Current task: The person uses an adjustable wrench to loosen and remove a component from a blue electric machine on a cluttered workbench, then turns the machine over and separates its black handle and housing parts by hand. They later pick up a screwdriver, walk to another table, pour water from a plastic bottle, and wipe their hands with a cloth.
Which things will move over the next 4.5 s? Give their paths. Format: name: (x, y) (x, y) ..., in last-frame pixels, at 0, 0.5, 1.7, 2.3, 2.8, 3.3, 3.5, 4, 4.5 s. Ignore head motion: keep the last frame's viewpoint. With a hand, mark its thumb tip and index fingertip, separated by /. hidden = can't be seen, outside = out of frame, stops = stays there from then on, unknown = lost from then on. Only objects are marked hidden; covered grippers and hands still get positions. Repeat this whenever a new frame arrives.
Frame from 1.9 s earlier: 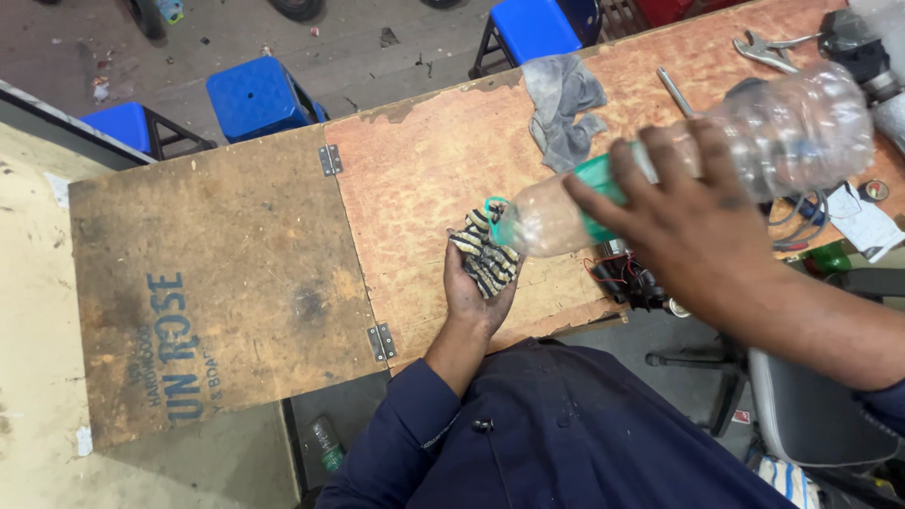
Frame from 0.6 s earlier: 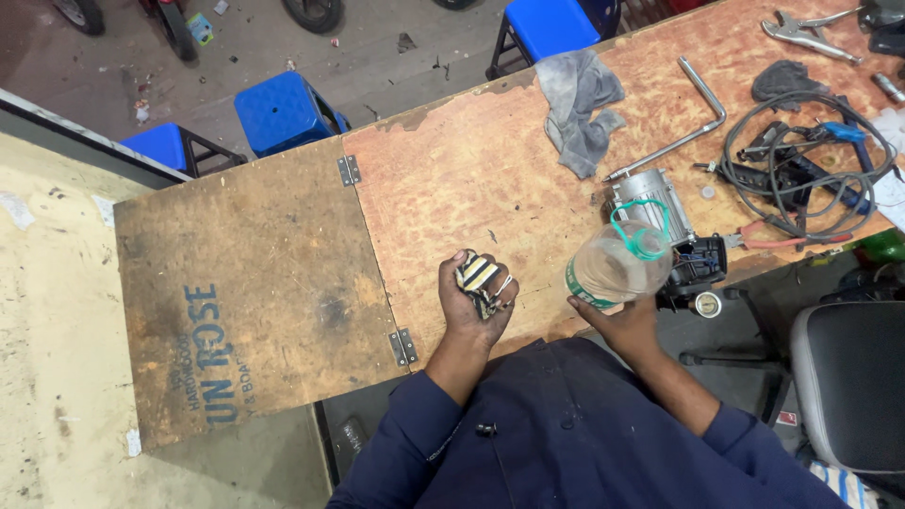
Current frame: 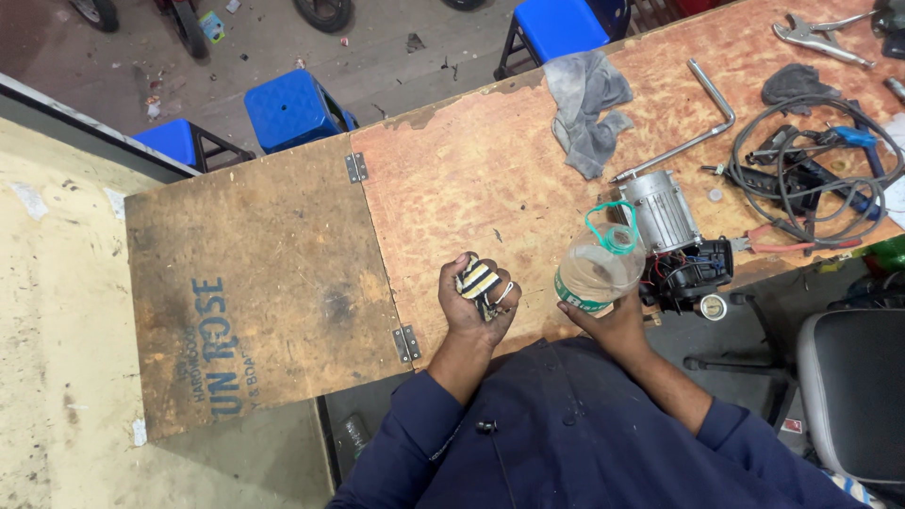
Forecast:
clear plastic bottle with green label: (594, 271) (605, 274) (611, 302) (653, 309) outside (778, 193) (758, 176) (732, 213) (732, 213)
yellow and black striped cloth: (479, 284) (474, 262) (455, 278) (453, 246) (537, 267) (582, 262) (578, 261) (520, 293) (567, 291)
left hand: (464, 255)/(468, 275) (475, 243)/(477, 235) (470, 278)/(451, 253) (498, 292)/(492, 255) (559, 287)/(558, 248) (598, 276)/(597, 243) (601, 271)/(587, 236) (554, 283)/(526, 254) (582, 292)/(590, 274)
right hand: (564, 309)/(603, 262) (571, 309)/(610, 263) (578, 331)/(612, 292) (608, 336)/(647, 297) (811, 268)/outside (757, 222)/(821, 173) (746, 202)/(790, 154) (766, 187)/(811, 145) (670, 271)/(674, 247)

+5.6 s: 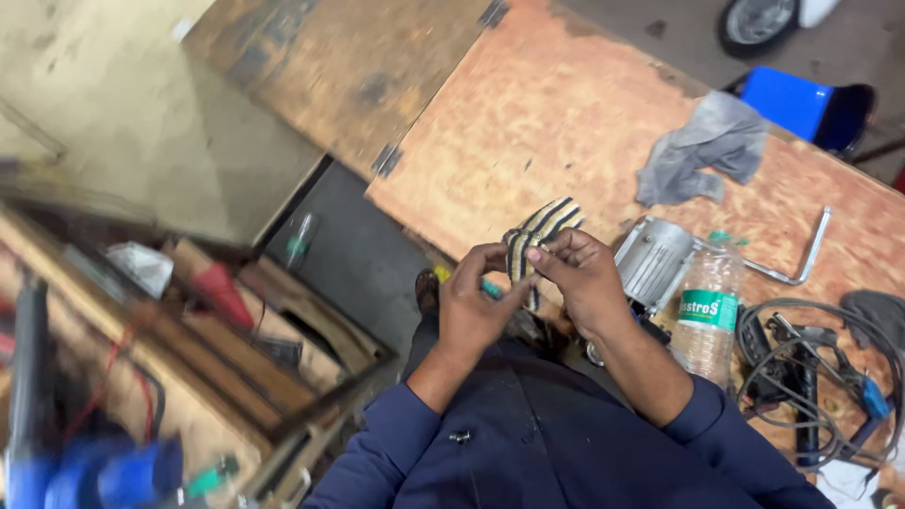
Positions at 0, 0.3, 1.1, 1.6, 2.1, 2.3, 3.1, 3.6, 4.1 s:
yellow and black striped cloth: (537, 240) (471, 342) outside outside outside outside outside outside outside
left hand: (520, 273)/(505, 253) (425, 345)/(431, 347) outside outside outside outside outside outside outside
right hand: (533, 253)/(542, 255) (498, 299)/(502, 304) outside outside outside outside outside outside outside

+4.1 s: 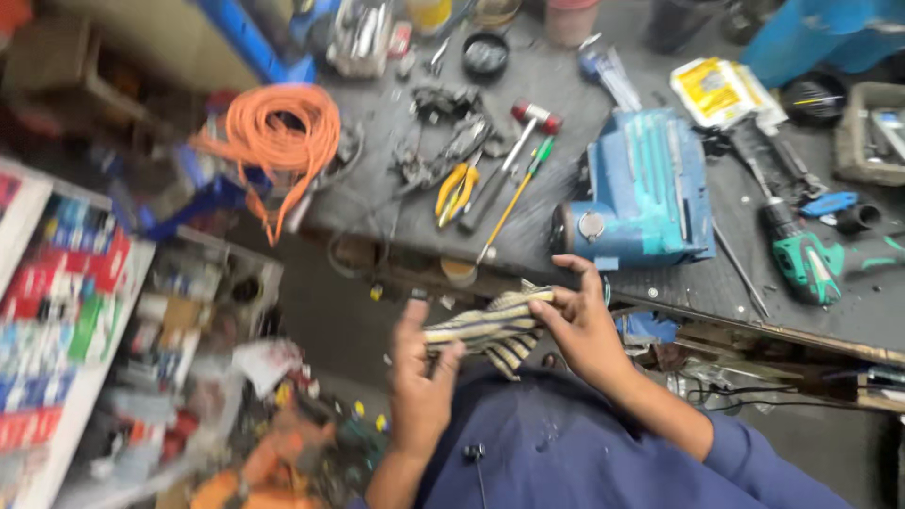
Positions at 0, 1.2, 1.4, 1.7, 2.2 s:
yellow and black striped cloth: (492, 328) (686, 413) (699, 443) (733, 454) (877, 383)
left hand: (455, 348)/(433, 325) (633, 460)/(647, 450) (644, 471)/(659, 463) (764, 496)/(786, 447) outside
right hand: (528, 311)/(540, 275) (689, 408)/(669, 388) (721, 410)/(696, 403) (838, 473)/(715, 396) outside/(834, 356)

